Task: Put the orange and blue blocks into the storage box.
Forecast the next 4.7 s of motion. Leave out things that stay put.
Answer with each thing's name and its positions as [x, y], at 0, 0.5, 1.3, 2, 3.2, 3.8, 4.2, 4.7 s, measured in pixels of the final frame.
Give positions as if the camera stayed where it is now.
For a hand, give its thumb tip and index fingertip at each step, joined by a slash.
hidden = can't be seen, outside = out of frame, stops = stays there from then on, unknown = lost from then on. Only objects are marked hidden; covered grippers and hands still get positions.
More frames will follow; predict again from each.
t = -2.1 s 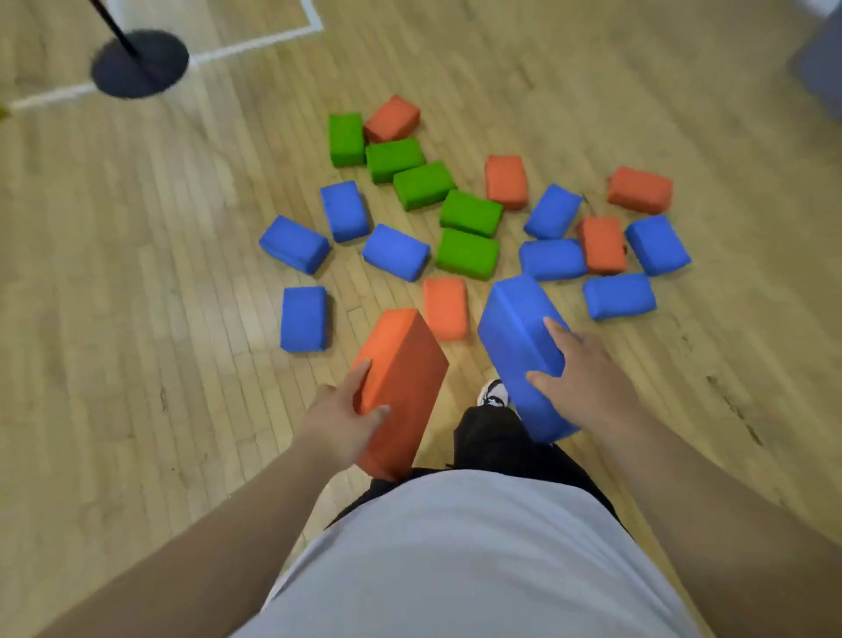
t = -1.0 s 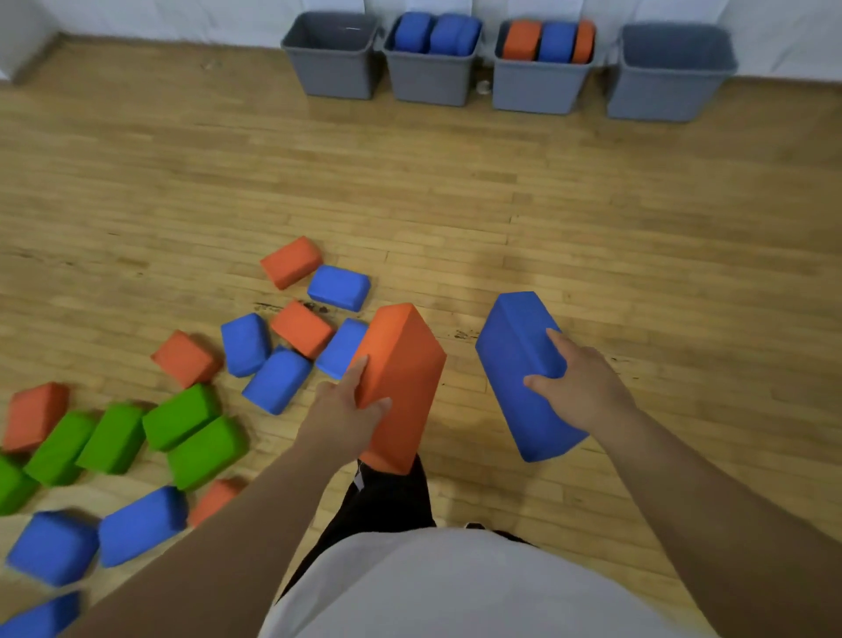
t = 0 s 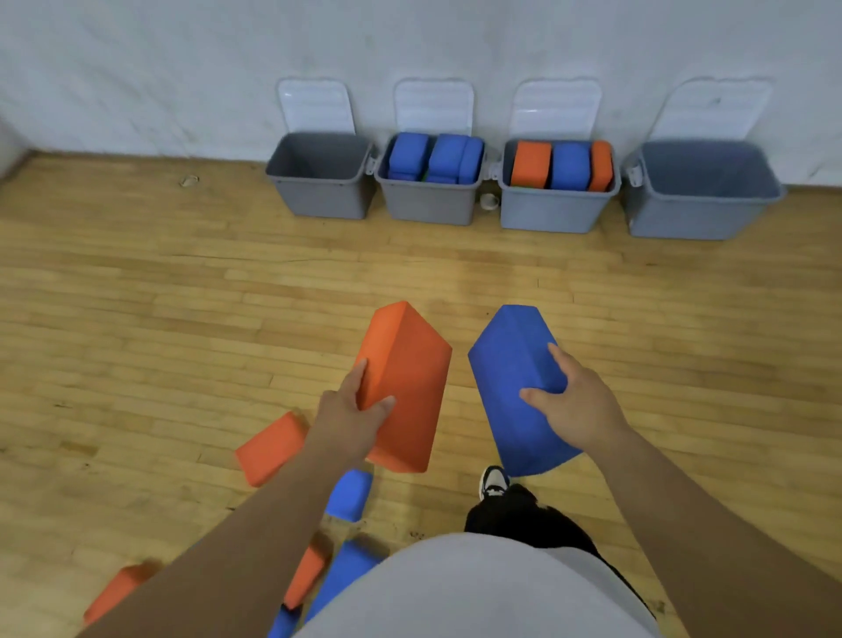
orange foam block: [405, 385] [400, 225] [312, 106] [268, 45] [341, 190] [328, 156] stops
blue foam block: [521, 388] [488, 210] [369, 89] [328, 43] [354, 170] [350, 162] stops
left hand: [392, 394]/[360, 355] [390, 222]/[361, 206] [300, 95]/[284, 100] [258, 36]/[243, 42] [330, 196]/[328, 187] [305, 152]/[303, 154] [261, 59]/[264, 68] [248, 44]/[245, 53]
right hand: [526, 385]/[553, 338] [489, 200]/[508, 173] [366, 78]/[383, 65] [329, 38]/[341, 29] [346, 181]/[358, 169] [321, 150]/[341, 152] [293, 57]/[320, 71] [303, 43]/[328, 53]

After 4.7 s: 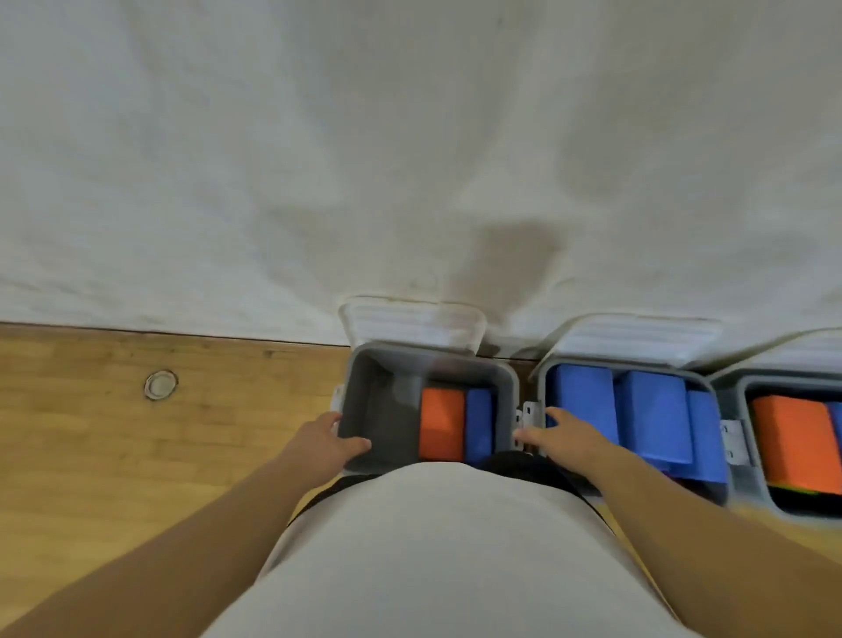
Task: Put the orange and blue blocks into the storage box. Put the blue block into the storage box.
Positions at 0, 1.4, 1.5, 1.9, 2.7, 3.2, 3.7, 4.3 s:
left hand: [369, 439]/[343, 414] outside outside outside unknown
right hand: [512, 427]/[543, 402] outside outside outside unknown

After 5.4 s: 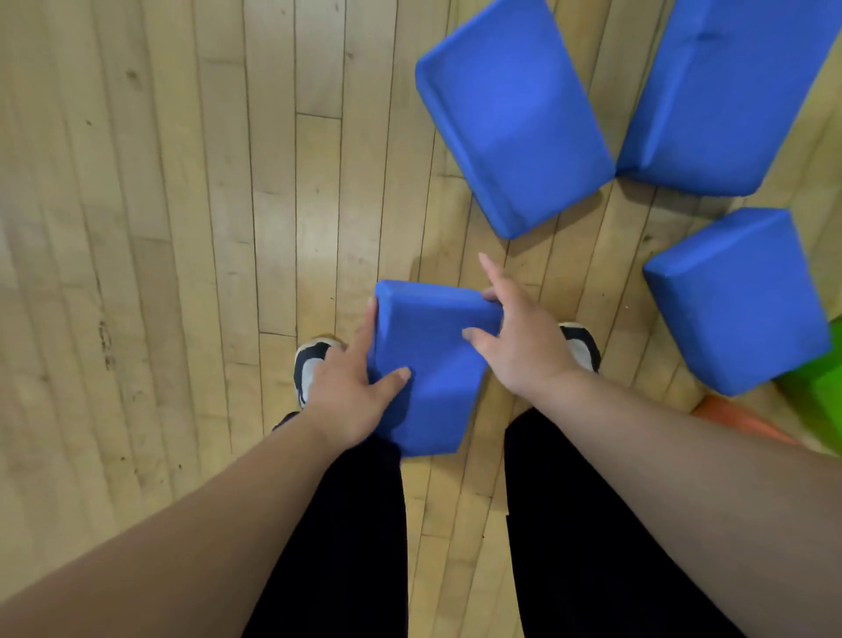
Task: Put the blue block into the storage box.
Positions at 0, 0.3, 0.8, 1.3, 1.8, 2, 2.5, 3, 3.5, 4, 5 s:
blue foam block: [429, 364] [398, 263] [409, 300] hidden hidden hidden hidden hidden hidden hidden hidden
blue foam block: [516, 116] [508, 107] [498, 137] outside hidden hidden hidden hidden hidden hidden hidden
left hand: [413, 364]/[369, 292] [390, 255]/[340, 182] [398, 261]/[342, 210] unknown
right hand: [468, 328]/[485, 253] [497, 209]/[562, 117] [508, 219]/[597, 117] unknown

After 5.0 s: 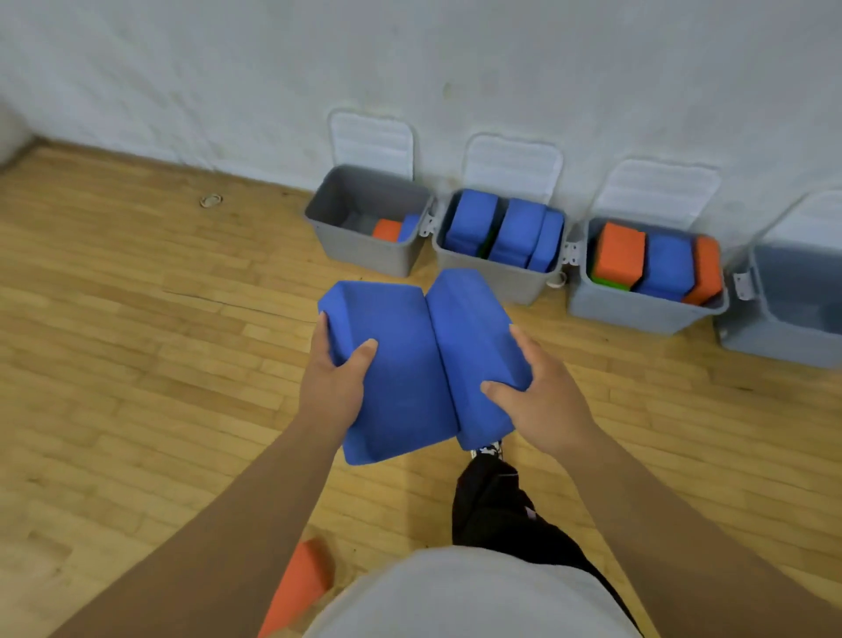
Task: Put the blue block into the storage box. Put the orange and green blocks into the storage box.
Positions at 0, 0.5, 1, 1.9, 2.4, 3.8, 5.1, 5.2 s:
blue foam block: [391, 370] [355, 204] [295, 139] [335, 165] [350, 220] [347, 174] hidden hidden
blue foam block: [476, 355] [418, 184] [359, 135] [374, 170] [378, 216] [393, 221] [393, 221] hidden
left hand: [374, 336]/[325, 309] [338, 180]/[291, 167] [286, 112]/[260, 100] [335, 156]/[327, 147] [347, 213]/[344, 204] [325, 179]/[329, 178] [357, 208]/[385, 213] [384, 224]/[409, 228]
right hand: [487, 380]/[515, 322] [430, 188]/[438, 151] [361, 134]/[383, 112] [370, 174]/[391, 166] [376, 224]/[393, 215] [352, 195]/[374, 203] [335, 272]/[341, 314] [367, 287]/[373, 329]

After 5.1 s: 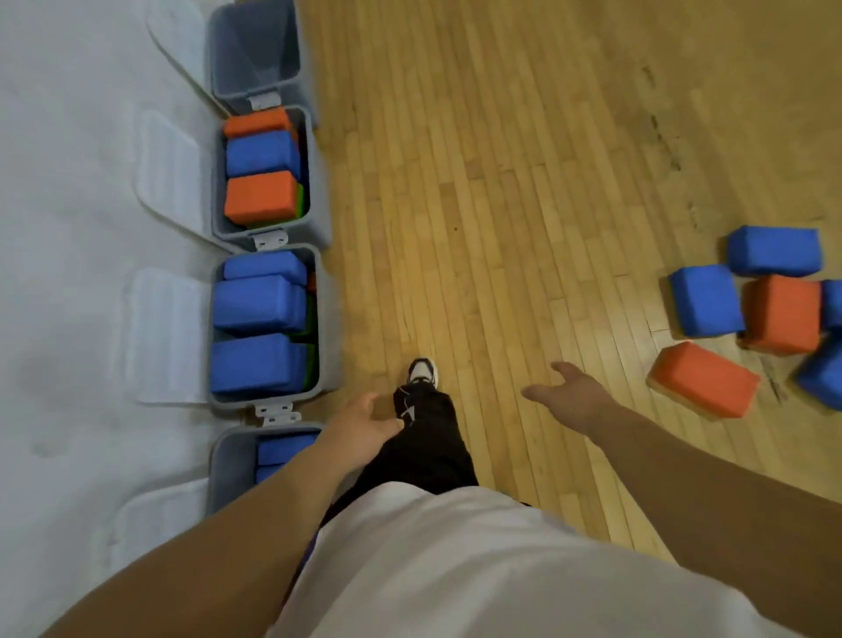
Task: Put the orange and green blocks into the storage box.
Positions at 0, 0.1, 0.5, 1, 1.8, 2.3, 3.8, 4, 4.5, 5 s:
left hand: [402, 420]/[376, 393] [406, 373]/[382, 353] [506, 198]/[489, 187] [662, 76]/[641, 74] outside outside outside outside outside outside
right hand: [523, 386]/[555, 364] [524, 332]/[553, 315] [592, 234]/[622, 245] [734, 134]/[750, 159] outside outside outside outside outside outside

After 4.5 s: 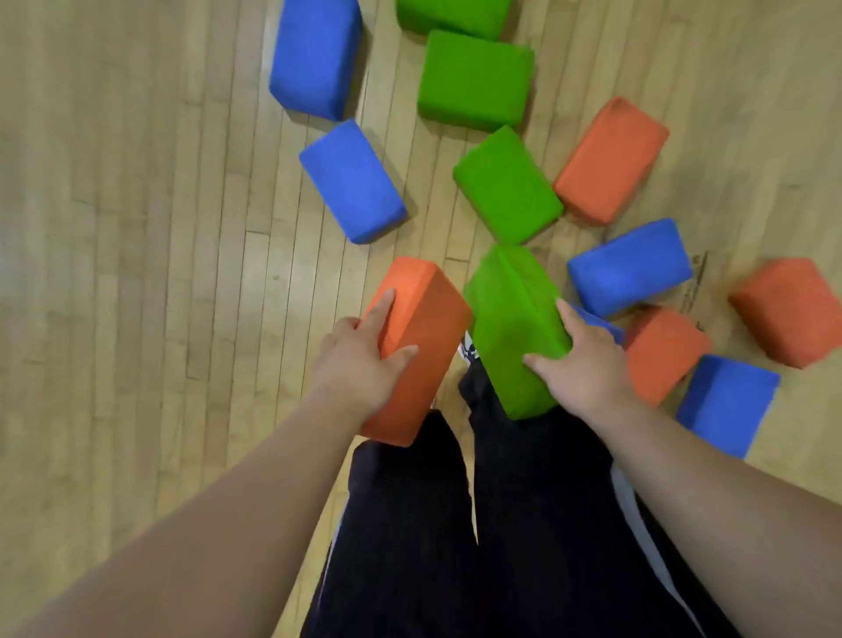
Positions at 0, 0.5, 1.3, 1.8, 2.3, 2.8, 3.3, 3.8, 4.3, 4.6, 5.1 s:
orange foam block: [414, 345] outside outside outside hidden hidden hidden outside outside outside outside
green foam block: [517, 329] outside outside outside outside hidden outside outside outside outside outside
left hand: [412, 339]/[383, 283] outside/[725, 544] outside outside unknown
right hand: [521, 354]/[562, 301] outside outside outside outside unknown

